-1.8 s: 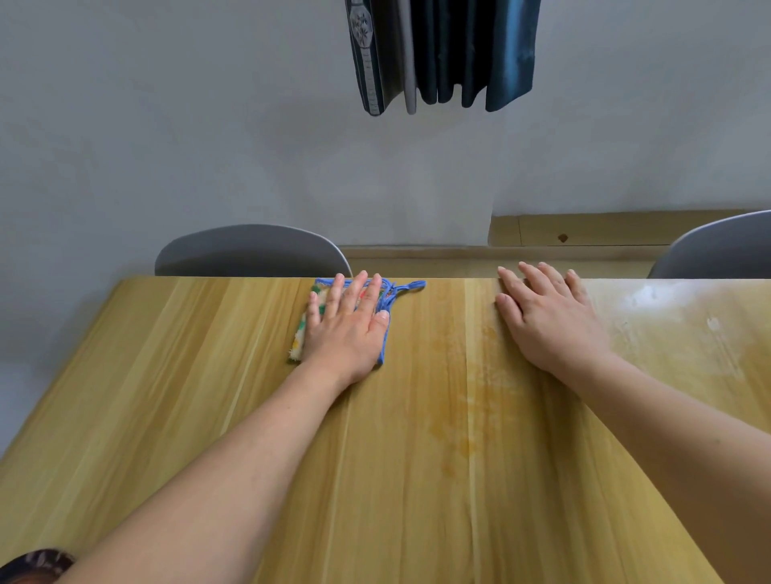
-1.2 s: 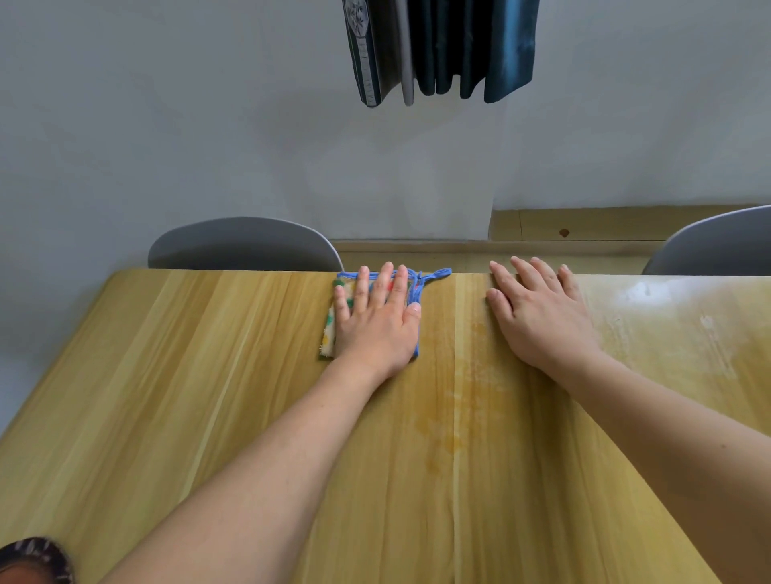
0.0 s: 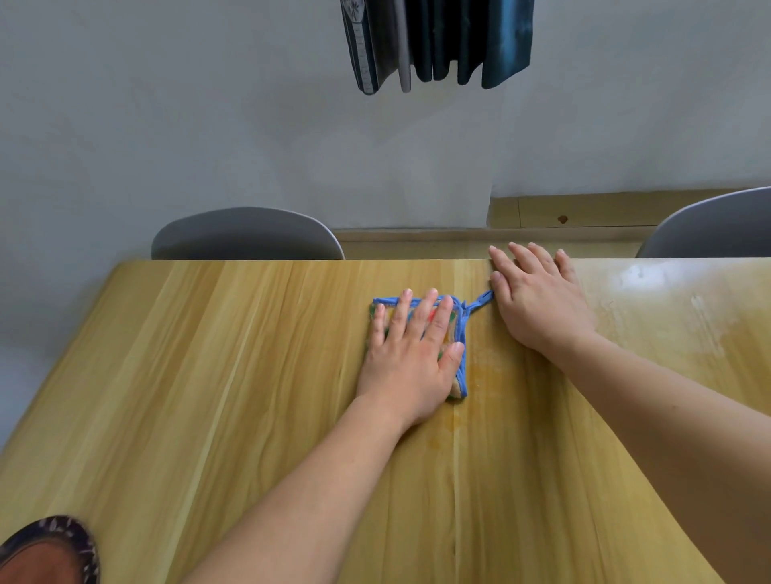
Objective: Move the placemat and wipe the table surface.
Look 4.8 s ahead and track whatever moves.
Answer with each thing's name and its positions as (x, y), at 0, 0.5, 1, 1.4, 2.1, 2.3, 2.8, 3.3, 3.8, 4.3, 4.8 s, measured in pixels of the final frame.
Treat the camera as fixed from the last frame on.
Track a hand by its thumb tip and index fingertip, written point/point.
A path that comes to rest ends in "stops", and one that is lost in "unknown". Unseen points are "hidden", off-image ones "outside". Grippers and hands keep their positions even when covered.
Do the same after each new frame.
blue-edged patterned cleaning cloth: (417, 347) (414, 392) (380, 391) (386, 386) (381, 388) (380, 399) (376, 458) (366, 526) (365, 555) (364, 554) (361, 577)
left hand: (456, 340)/(444, 292) (456, 389)/(444, 329) (420, 387)/(409, 330) (424, 382)/(413, 327) (418, 385)/(408, 335) (419, 396)/(409, 344) (417, 461)/(406, 391) (413, 531)/(401, 450) (414, 565)/(401, 473) (411, 562)/(400, 471) outside/(398, 487)
right hand: (498, 271)/(497, 245) (496, 270)/(495, 244) (497, 272)/(497, 248) (499, 368)/(504, 331) (490, 422)/(499, 369) (491, 422)/(500, 369) (492, 422)/(501, 369) (490, 421)/(500, 370) (491, 422)/(501, 371) (492, 421)/(500, 368) (507, 519)/(512, 451)

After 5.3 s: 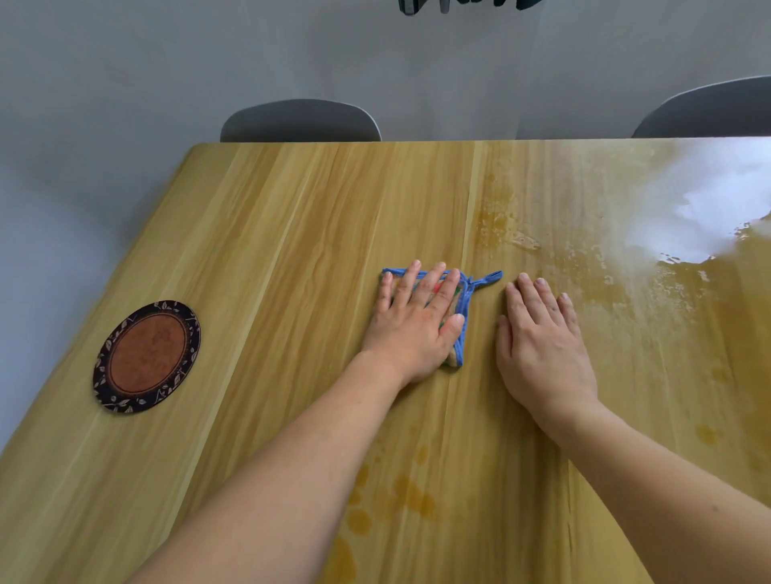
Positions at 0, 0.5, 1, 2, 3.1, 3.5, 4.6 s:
blue-edged patterned cleaning cloth: (422, 315) (420, 340) (412, 373) (360, 441) (394, 488) (371, 499) outside
left hand: (456, 312)/(451, 267) (458, 343)/(453, 294) (450, 379)/(446, 323) (399, 445)/(395, 383) (438, 495)/(431, 422) (413, 506)/(406, 433) outside/(379, 541)
right hand: (504, 320)/(516, 287) (507, 320)/(516, 284) (506, 336)/(514, 302) (483, 403)/(498, 354) (479, 400)/(494, 352) (486, 399)/(498, 351) outside/(496, 519)

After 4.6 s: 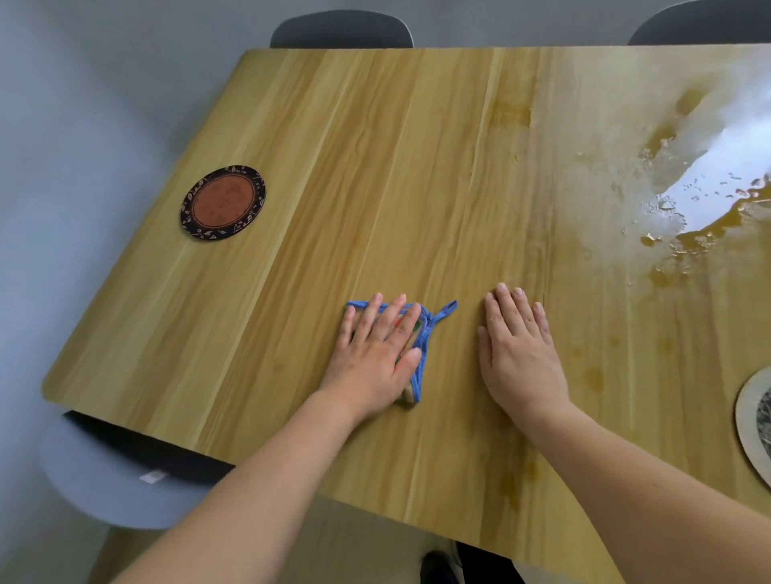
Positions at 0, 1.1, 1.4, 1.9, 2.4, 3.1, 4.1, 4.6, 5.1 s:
blue-edged patterned cleaning cloth: (381, 349) (353, 446) (398, 460) (424, 472) (456, 392) (481, 278) (488, 203) (491, 173) (492, 117)
left hand: (415, 345)/(411, 298) (388, 450)/(384, 397) (438, 467)/(432, 409) (462, 491)/(439, 429) (496, 408)/(473, 355) (517, 279)/(495, 238) (515, 201)/(503, 165) (518, 171)/(505, 139) (519, 113)/(505, 87)
right hand: (485, 326)/(493, 297) (483, 329)/(492, 294) (484, 329)/(493, 294) (504, 310)/(506, 286) (537, 265)/(542, 240) (569, 186)/(574, 168) (579, 119)/(583, 106) (577, 107)/(582, 95) (575, 111)/(579, 99)

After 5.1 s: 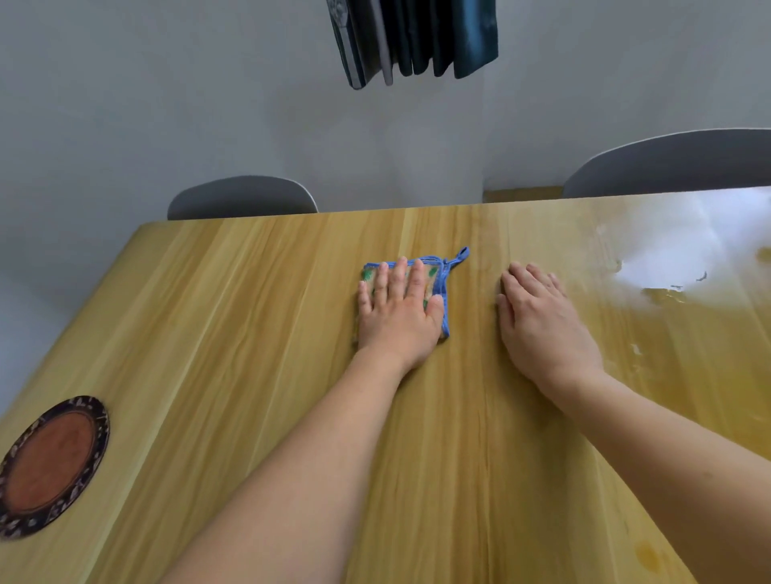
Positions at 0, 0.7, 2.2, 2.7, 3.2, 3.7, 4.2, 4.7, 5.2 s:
blue-edged patterned cleaning cloth: (404, 299) (401, 242) (466, 223) (490, 242) (509, 282) (465, 299) (470, 291) (481, 355) (474, 364)
left hand: (434, 294)/(415, 259) (427, 240)/(411, 211) (494, 224)/(492, 195) (520, 244)/(514, 211) (544, 287)/(540, 246) (500, 301)/(490, 261) (503, 294)/(493, 256) (521, 363)/(504, 313) (511, 367)/(489, 314)
right hand: (504, 294)/(509, 270) (503, 289)/(508, 262) (594, 254)/(597, 230) (593, 255)/(595, 230) (600, 257)/(598, 228) (584, 290)/(580, 274) (604, 374)/(599, 338) stops

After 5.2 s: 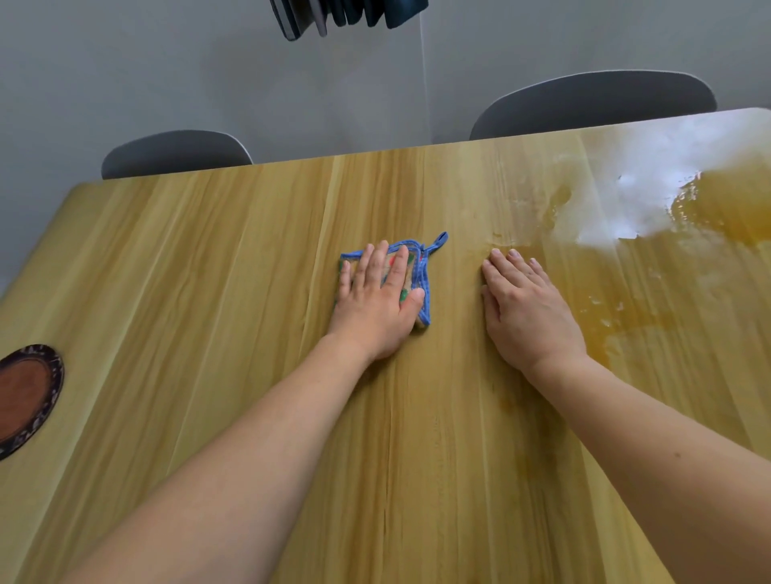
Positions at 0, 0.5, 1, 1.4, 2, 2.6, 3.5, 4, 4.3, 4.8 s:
blue-edged patterned cleaning cloth: (385, 287) (418, 322) (374, 364) (379, 369) (379, 367) (368, 445) (378, 423) (303, 445) (381, 527) (305, 518)
left hand: (414, 285)/(397, 243) (460, 325)/(440, 275) (411, 372)/(387, 316) (416, 373)/(394, 317) (416, 370)/(395, 320) (404, 461)/(387, 393) (425, 424)/(380, 375) (345, 436)/(327, 383) (440, 509)/(399, 437) (351, 503)/(326, 444)
right hand: (486, 285)/(488, 256) (488, 283)/(489, 255) (484, 285)/(486, 258) (489, 286)/(489, 260) (518, 416)/(516, 376) (516, 413)/(514, 370) stops

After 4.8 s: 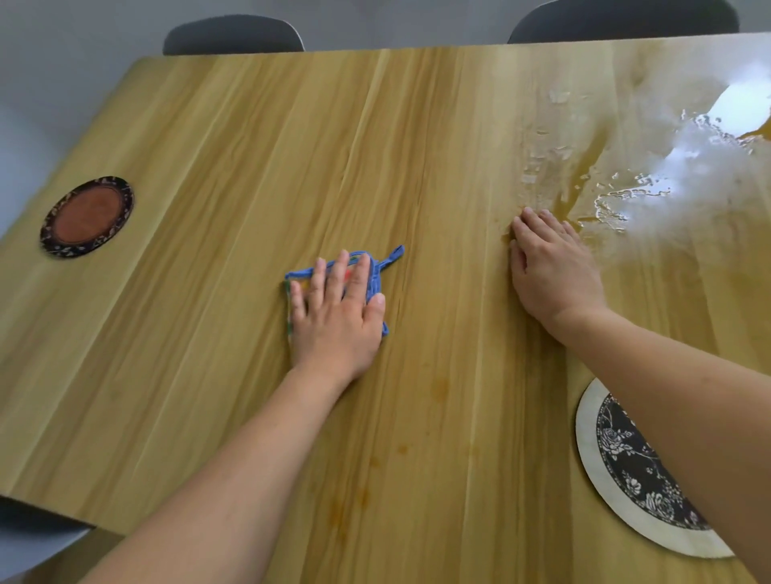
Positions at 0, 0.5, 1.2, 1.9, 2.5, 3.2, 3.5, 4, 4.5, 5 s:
blue-edged patterned cleaning cloth: (336, 300) (406, 364) (347, 418) (303, 444) (305, 465) (421, 503) (396, 445) (386, 395) (477, 388) (517, 337)
left hand: (374, 291)/(358, 250) (454, 357)/(435, 304) (397, 412)/(361, 360) (348, 451)/(322, 383) (352, 486)/(335, 410) (466, 541)/(446, 450) (455, 436)/(394, 379) (434, 405)/(396, 340) (513, 412)/(506, 342) (561, 348)/(541, 290)
right hand: (516, 240)/(518, 216) (493, 357)/(496, 328) (496, 361)/(498, 327) (495, 357)/(498, 319) (494, 358)/(496, 318) (528, 344)/(514, 310) (579, 324)/(567, 291) (588, 286)/(585, 255) (593, 237)/(590, 207) (590, 235)/(587, 214)

